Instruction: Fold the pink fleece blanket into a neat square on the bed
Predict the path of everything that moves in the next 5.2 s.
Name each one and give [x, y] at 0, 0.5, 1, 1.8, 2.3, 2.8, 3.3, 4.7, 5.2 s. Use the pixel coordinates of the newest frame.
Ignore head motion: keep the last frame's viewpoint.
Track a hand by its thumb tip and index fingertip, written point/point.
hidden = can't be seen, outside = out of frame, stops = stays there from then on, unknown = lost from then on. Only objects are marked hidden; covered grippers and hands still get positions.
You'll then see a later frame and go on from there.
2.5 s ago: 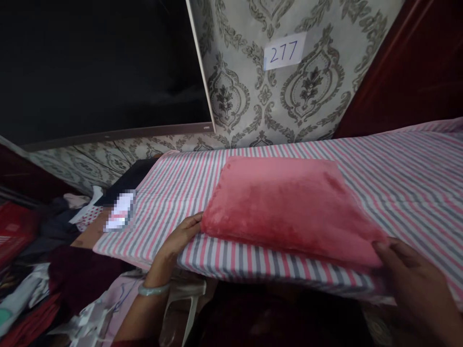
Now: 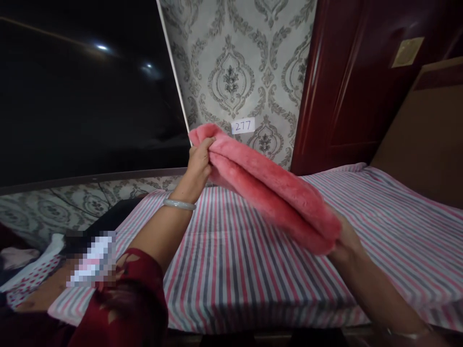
pink fleece blanket: [266, 188] [250, 232] [248, 233] [242, 235] [239, 234] [238, 235] [241, 238] [257, 237] [248, 233]
left hand: [214, 137]/[211, 137] [196, 255]/[195, 251] [200, 226]/[198, 223] [208, 217]/[204, 218] [205, 214]/[197, 217] [203, 215]/[196, 217] [199, 219]/[198, 217] [202, 224]/[200, 218] [206, 232]/[201, 205]

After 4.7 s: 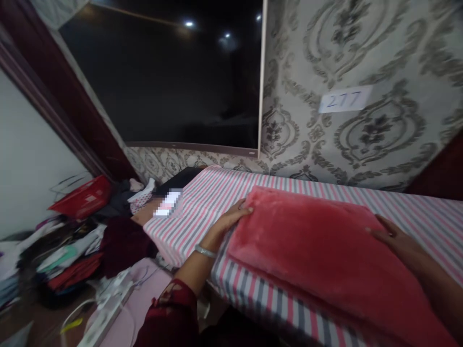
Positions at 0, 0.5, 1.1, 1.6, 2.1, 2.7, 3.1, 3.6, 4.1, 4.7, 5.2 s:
pink fleece blanket: [322, 253] [312, 244] [305, 237] [303, 235] [285, 226] [282, 226] stops
left hand: [254, 210]/[250, 201] [257, 220]/[257, 189] [266, 186]/[266, 176] [267, 221]/[255, 201] [238, 214]/[232, 203] [272, 249]/[285, 243] [276, 242]/[281, 240] [277, 254]/[282, 261] [273, 256]/[274, 255] [266, 255]/[270, 259] [262, 257]/[267, 255]

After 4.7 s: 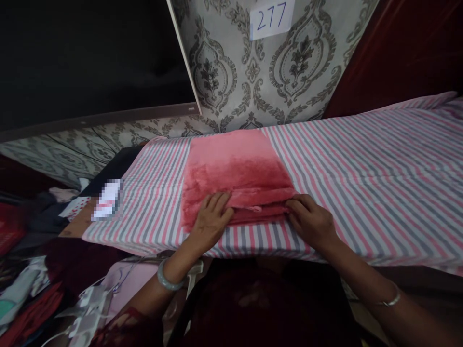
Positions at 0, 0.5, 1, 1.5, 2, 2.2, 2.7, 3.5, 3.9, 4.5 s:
left hand: [225, 210]/[230, 212] [222, 214]/[227, 210] [217, 211]/[223, 212] [240, 216]/[247, 212] [255, 207]/[254, 206] [259, 207]/[259, 207] [259, 203]/[258, 204] [222, 203]/[226, 204] [217, 204]/[220, 201] [207, 212]/[211, 210]
right hand: [291, 207]/[282, 205] [287, 213]/[281, 206] [289, 207]/[285, 210] [285, 215]/[272, 199] [272, 206]/[264, 194] [270, 200]/[262, 198] [271, 202]/[264, 200] [272, 206]/[264, 207] stops

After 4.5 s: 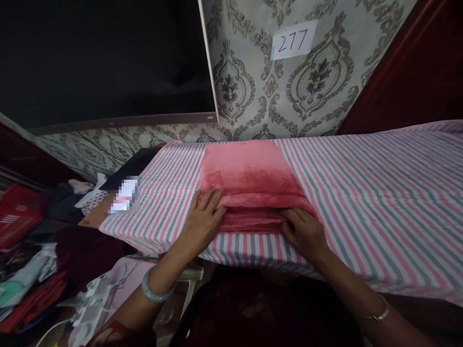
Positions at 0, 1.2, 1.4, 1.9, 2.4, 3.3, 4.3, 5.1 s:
left hand: [220, 215]/[224, 214] [217, 224]/[226, 217] [232, 203]/[240, 186] [244, 223]/[244, 189] [243, 218]/[241, 186] [205, 192]/[217, 188] [226, 155]/[225, 150] [215, 147]/[213, 151]
right hand: [286, 218]/[278, 216] [307, 228]/[299, 225] [291, 203]/[283, 188] [259, 211]/[255, 188] [259, 209]/[253, 188] [218, 222]/[206, 201] [207, 227]/[193, 209] [300, 204]/[302, 194]

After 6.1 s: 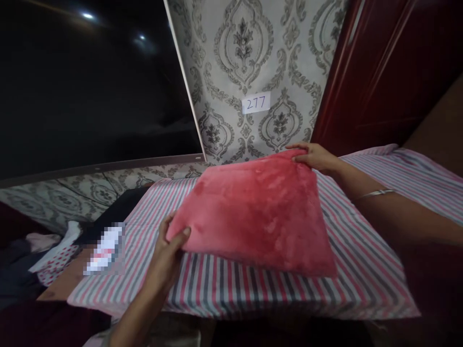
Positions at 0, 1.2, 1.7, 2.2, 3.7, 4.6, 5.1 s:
pink fleece blanket: [260, 210] [256, 228] [254, 229] [262, 224] [258, 222] stops
left hand: [192, 228]/[180, 215] [213, 218]/[208, 205] [212, 214]/[200, 195] unknown
right hand: [289, 162]/[284, 151] [303, 210]/[298, 213] [297, 215]/[293, 201] [302, 211]/[305, 199] [265, 190]/[265, 189] [266, 188]/[265, 184] [236, 191]/[236, 188]

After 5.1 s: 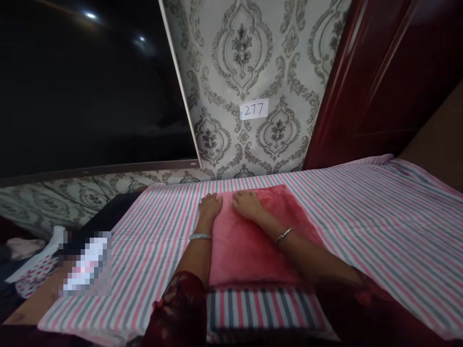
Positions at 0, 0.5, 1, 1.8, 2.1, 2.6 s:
left hand: [221, 197]/[218, 195] [221, 196]/[218, 194] [221, 197]/[218, 194] [221, 195]/[218, 193] [221, 196]/[218, 194] [264, 224]/[259, 206]
right hand: [233, 201]/[233, 196] [262, 193]/[261, 194] [264, 193]/[262, 194] [269, 193]/[267, 194] stops

